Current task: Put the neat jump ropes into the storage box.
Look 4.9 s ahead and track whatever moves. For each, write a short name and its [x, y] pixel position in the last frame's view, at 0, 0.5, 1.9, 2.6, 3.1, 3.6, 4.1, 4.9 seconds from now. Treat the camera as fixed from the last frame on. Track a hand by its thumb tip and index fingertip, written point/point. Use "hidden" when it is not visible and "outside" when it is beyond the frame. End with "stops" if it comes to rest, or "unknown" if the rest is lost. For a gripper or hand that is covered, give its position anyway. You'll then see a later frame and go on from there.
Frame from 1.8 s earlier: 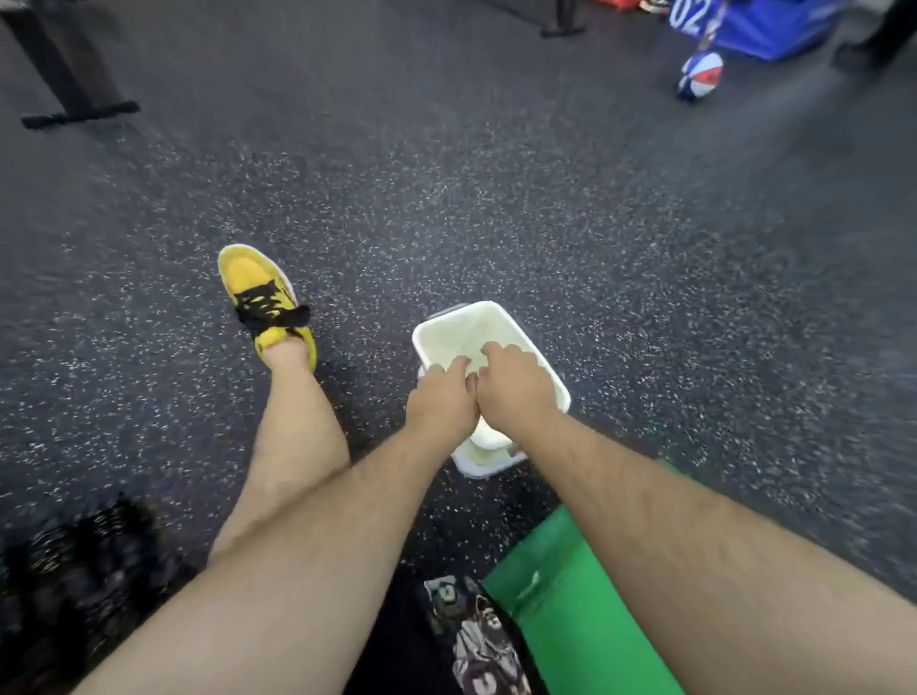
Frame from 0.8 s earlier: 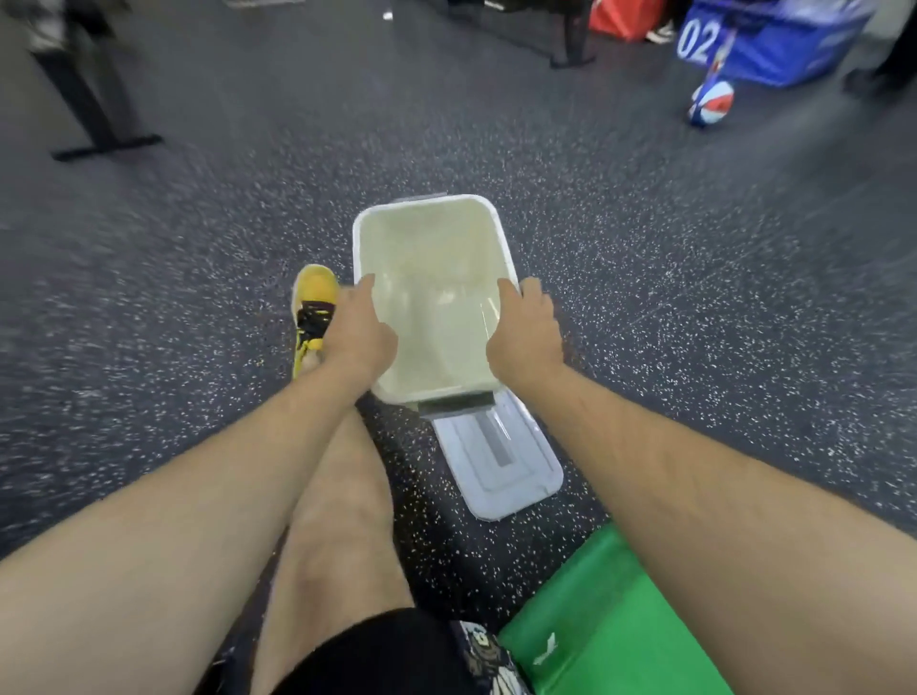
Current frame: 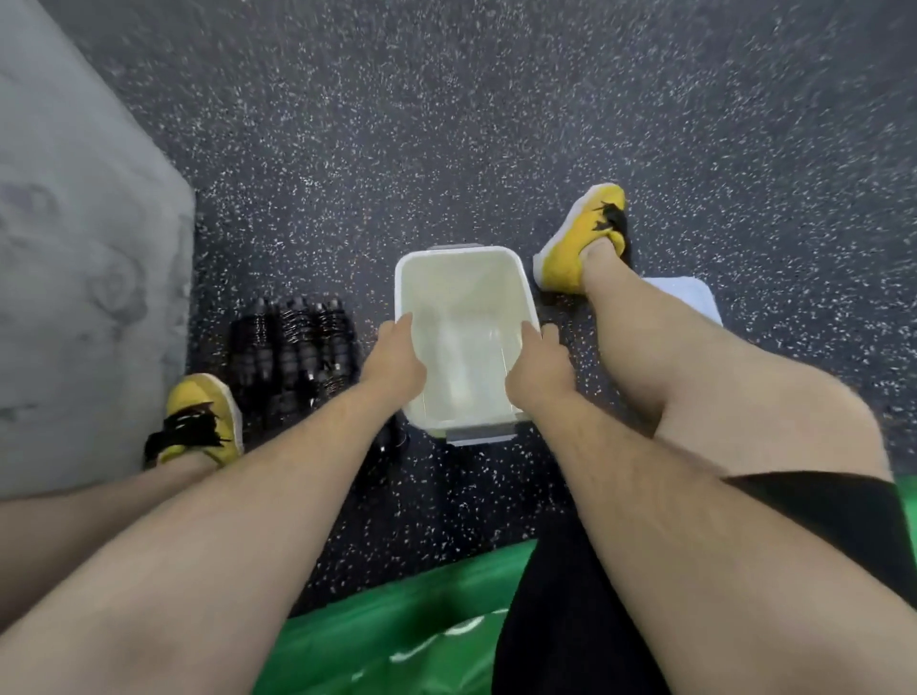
white plastic storage box: [466, 341] [460, 363] stops
coiled black jump rope: hidden hidden hidden hidden hidden hidden [347, 398] [456, 344]
left hand: [402, 358]/[410, 318] [383, 380]/[379, 348] [437, 363]/[432, 309] [441, 331]/[446, 315] [442, 337]/[444, 328] [341, 378]/[329, 363] [352, 409]/[320, 398] [428, 369]/[439, 319]
right hand: [522, 372]/[528, 327] [431, 378]/[422, 336] [473, 354]/[474, 318] [474, 327]/[468, 315] [466, 331]/[459, 319] [351, 377]/[342, 359] [352, 408]/[311, 382] [465, 364]/[460, 312]

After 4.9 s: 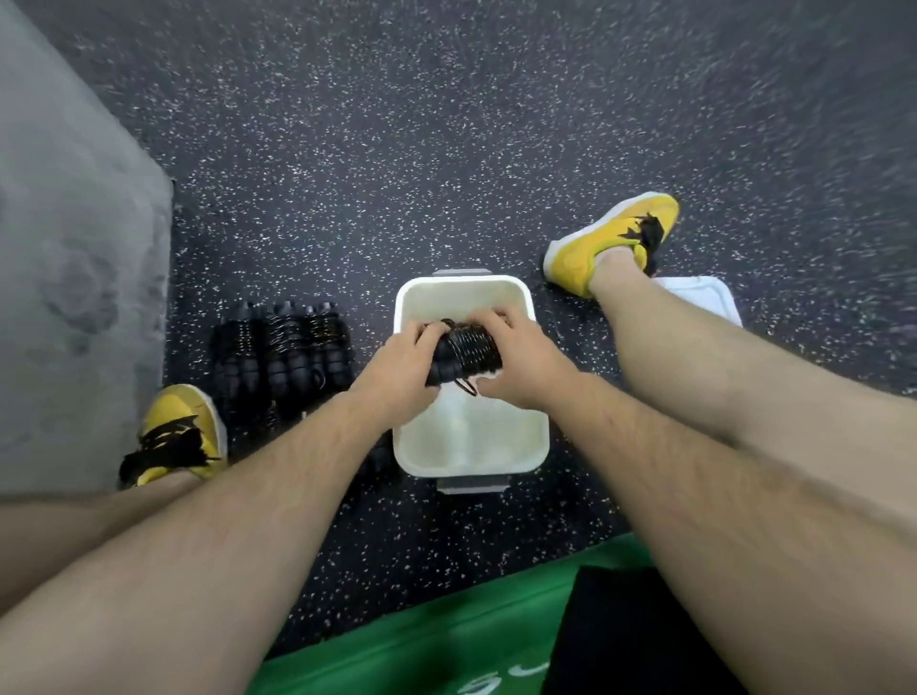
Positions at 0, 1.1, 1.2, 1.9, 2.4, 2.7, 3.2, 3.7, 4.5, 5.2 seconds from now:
coiled black jump rope: [461, 353] [466, 372] [461, 388] stops
coiled black jump rope: [288, 353] [288, 353] [288, 353] [288, 353] [298, 346] [354, 327] [467, 394] [473, 424] [473, 422] [463, 447]
left hand: [433, 384]/[444, 327] [446, 381]/[454, 372] [451, 369]/[457, 354] [311, 368]/[239, 347] [310, 381]/[263, 332] [346, 360]/[335, 299] [445, 422]/[451, 381] [439, 427]/[455, 400] [456, 424]/[454, 390] [289, 357]/[256, 325]
right hand: [475, 379]/[468, 321] [483, 366]/[478, 349] [468, 351]/[462, 333] [311, 362]/[270, 314] [317, 363]/[276, 313] [360, 359]/[368, 305] [464, 434]/[474, 374] [491, 425]/[480, 398] [491, 427]/[477, 392] [317, 354]/[288, 317]

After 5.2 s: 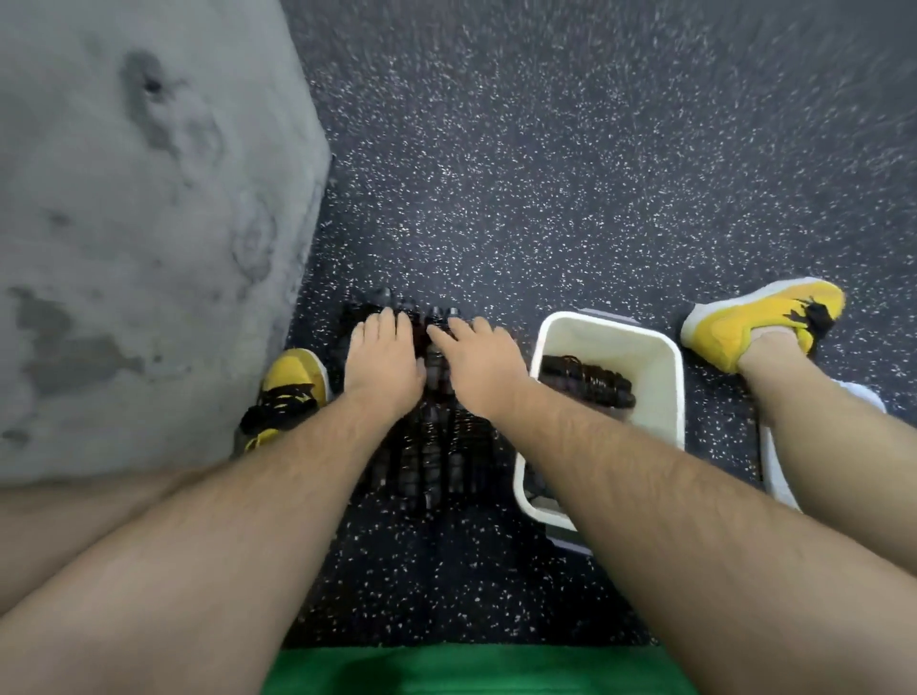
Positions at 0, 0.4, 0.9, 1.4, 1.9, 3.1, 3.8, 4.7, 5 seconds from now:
coiled black jump rope: [367, 312] [367, 312] [455, 333] [603, 368] [587, 380] hidden [590, 387] stops
coiled black jump rope: [441, 350] [441, 350] [441, 350] [441, 350] [441, 350] [441, 350] [435, 342] [482, 337] [572, 403]
left hand: [422, 356]/[398, 317] [389, 359]/[352, 322] [457, 360]/[442, 300] [593, 390]/[609, 334] [572, 387]/[583, 352] [519, 360]/[513, 335] [406, 372]/[382, 339] [483, 368]/[471, 302] [561, 435]/[567, 394]
right hand: [455, 362]/[436, 318] [410, 345]/[376, 300] [465, 358]/[460, 289] [603, 397]/[618, 339] [582, 397]/[596, 354] [535, 363]/[535, 329] [434, 367]/[416, 325] [503, 373]/[499, 290] [593, 443]/[608, 385]

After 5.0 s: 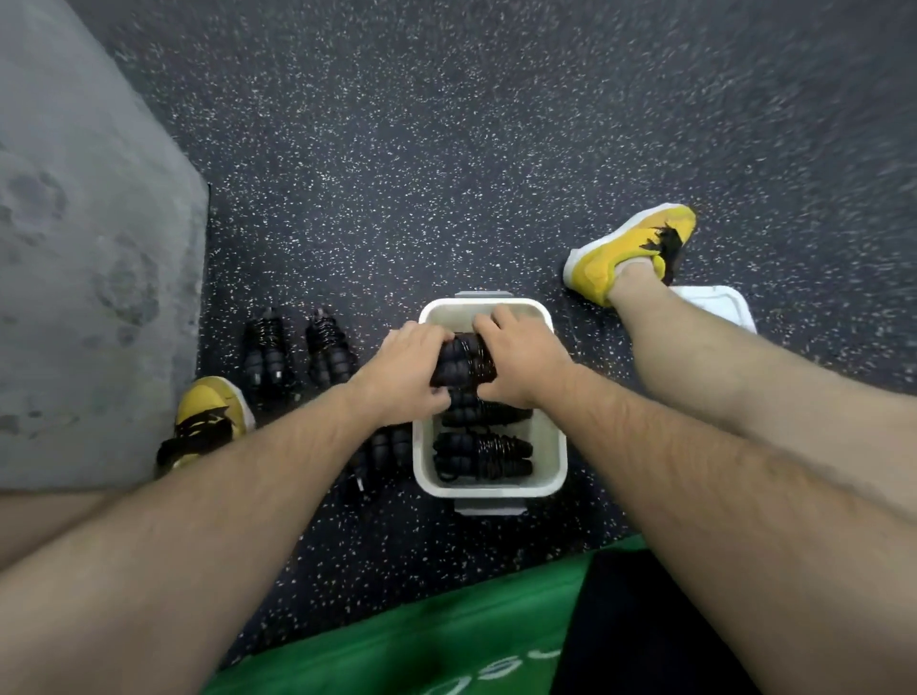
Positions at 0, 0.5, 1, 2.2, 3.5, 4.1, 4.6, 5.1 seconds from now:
coiled black jump rope: [464, 361] [478, 397] [465, 376] [485, 384] stops
coiled black jump rope: [331, 351] [331, 351] [331, 351] [362, 329] [486, 428] [480, 421] stops
coiled black jump rope: [266, 354] [266, 354] [266, 354] [266, 354] [266, 354] [266, 354] [272, 341] [373, 345]
left hand: [448, 389]/[448, 353] [453, 403]/[459, 378] [446, 384]/[456, 358] [363, 360]/[334, 297] [475, 451]/[477, 405] [316, 344]/[284, 325] [293, 369]/[251, 349] [381, 374]/[369, 340]
right hand: [479, 390]/[483, 336] [485, 420]/[493, 373] [482, 384]/[481, 357] [374, 338]/[341, 290] [504, 441]/[497, 401] [336, 351]/[306, 304] [306, 346]/[263, 309] [388, 364]/[368, 317]

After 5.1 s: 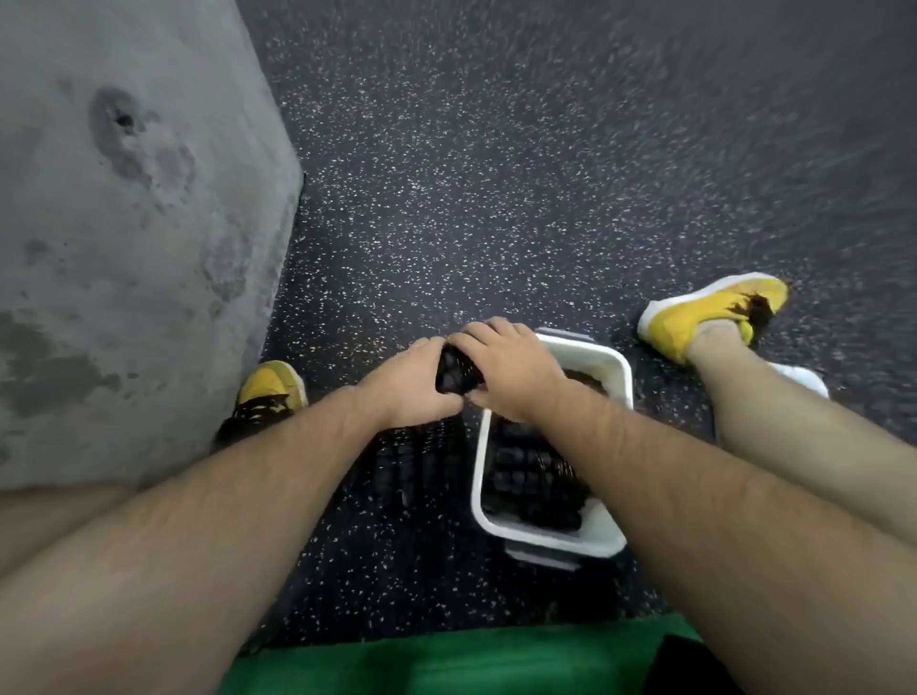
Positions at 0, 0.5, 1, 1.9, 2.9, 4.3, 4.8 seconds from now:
coiled black jump rope: [458, 370] [558, 486] [539, 501] [530, 501] [522, 514] stops
coiled black jump rope: [441, 461] [441, 461] [441, 461] [441, 461] [441, 461] [581, 365] [565, 378]
left hand: [464, 403]/[452, 362] [549, 517]/[546, 500] [536, 527]/[532, 509] [525, 510]/[528, 489] [448, 451]/[430, 434] [559, 393]/[573, 337] [554, 395]/[558, 356]
right hand: [467, 391]/[455, 339] [571, 526]/[579, 484] [552, 530]/[547, 493] [557, 513]/[553, 489] [455, 452]/[447, 429] [577, 368]/[599, 338] [570, 388]/[579, 359]

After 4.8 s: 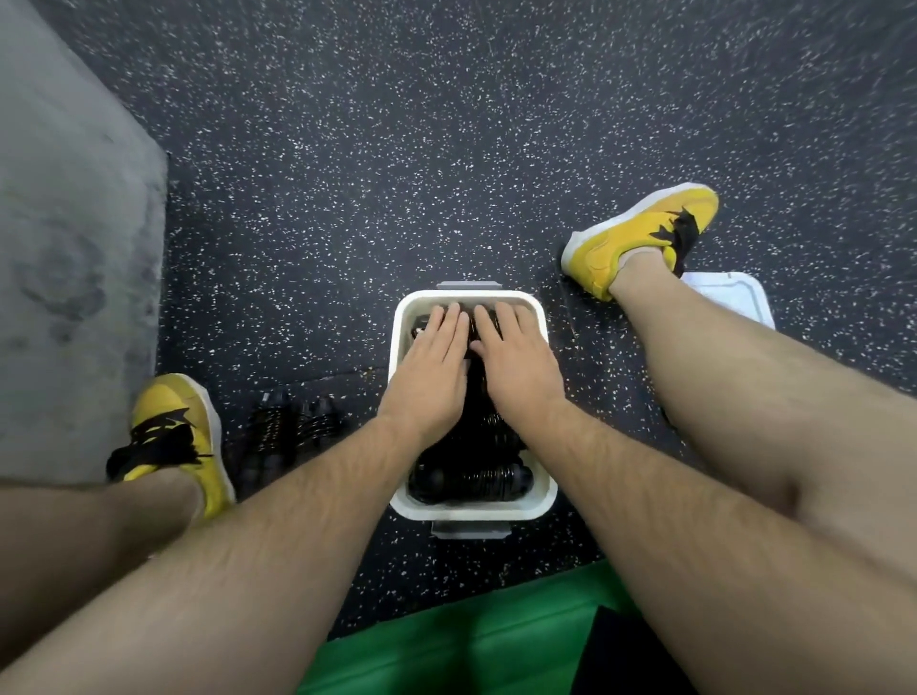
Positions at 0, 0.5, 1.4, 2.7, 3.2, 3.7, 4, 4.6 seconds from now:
coiled black jump rope: [318, 426] [318, 426] hidden [450, 374] [478, 387] [475, 384] [474, 373] [482, 361]
left hand: [459, 354]/[458, 310] [464, 359]/[460, 318] [333, 430]/[309, 395] [435, 406]/[449, 332] [471, 401]/[477, 357] [459, 380]/[470, 352] [468, 352]/[460, 311] [479, 367]/[472, 323]
right hand: [475, 343]/[483, 308] [483, 357]/[483, 312] [334, 429]/[314, 395] [453, 397]/[471, 342] [482, 410]/[497, 366] [491, 408]/[498, 386] [485, 354]/[493, 311] [486, 365]/[501, 320]

